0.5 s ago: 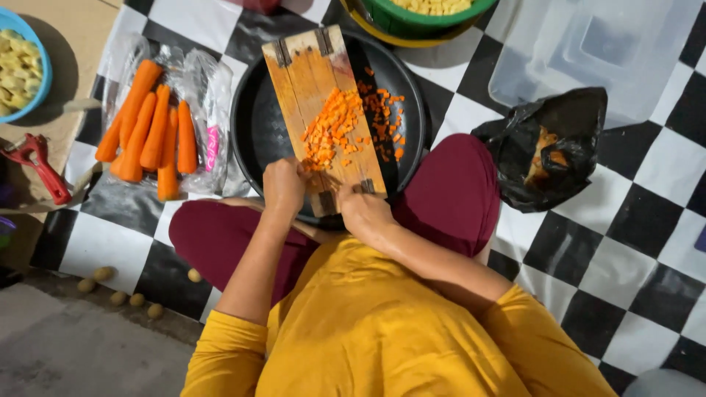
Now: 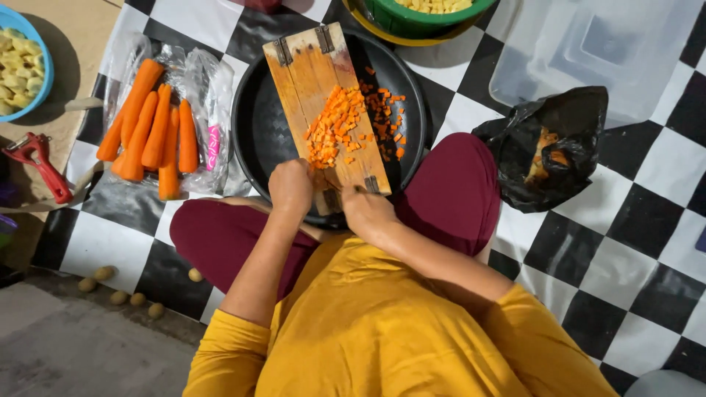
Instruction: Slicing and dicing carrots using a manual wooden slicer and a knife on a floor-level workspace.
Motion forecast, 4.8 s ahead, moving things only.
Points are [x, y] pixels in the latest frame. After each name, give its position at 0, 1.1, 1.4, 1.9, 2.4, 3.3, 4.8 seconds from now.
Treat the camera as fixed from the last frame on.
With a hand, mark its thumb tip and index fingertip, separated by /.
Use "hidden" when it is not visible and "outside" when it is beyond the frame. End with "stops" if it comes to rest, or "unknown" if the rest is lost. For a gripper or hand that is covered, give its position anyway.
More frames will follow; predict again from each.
small kitchen knife: [333, 186] [329, 179] [331, 178] [333, 179] [333, 179] [356, 186] [328, 173]
pile of diced carrot: [334, 122] [334, 122] [334, 122] [334, 122] [334, 122] [341, 109] [335, 123]
left hand: [307, 175]/[304, 179] [311, 176]/[311, 176] [310, 178]/[312, 181] [309, 183]/[312, 185] [306, 182]/[311, 188] [336, 143]/[333, 142] [310, 173]/[309, 170]
right hand: [350, 198]/[354, 204] [340, 194]/[345, 191] [342, 195]/[348, 195] [345, 198]/[350, 200] [342, 195]/[354, 198] [371, 213]/[378, 203] [339, 189]/[347, 187]

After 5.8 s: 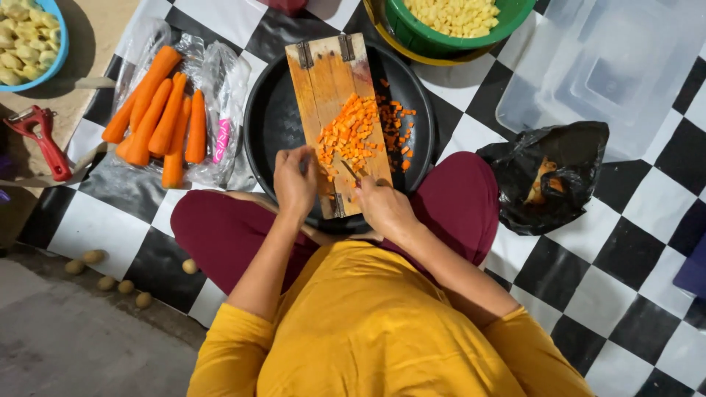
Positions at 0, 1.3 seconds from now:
small kitchen knife: [351, 172] [413, 136]
left hand: [311, 159]/[311, 153] [364, 180]/[314, 136]
right hand: [355, 192]/[370, 194] [397, 140]/[402, 148]

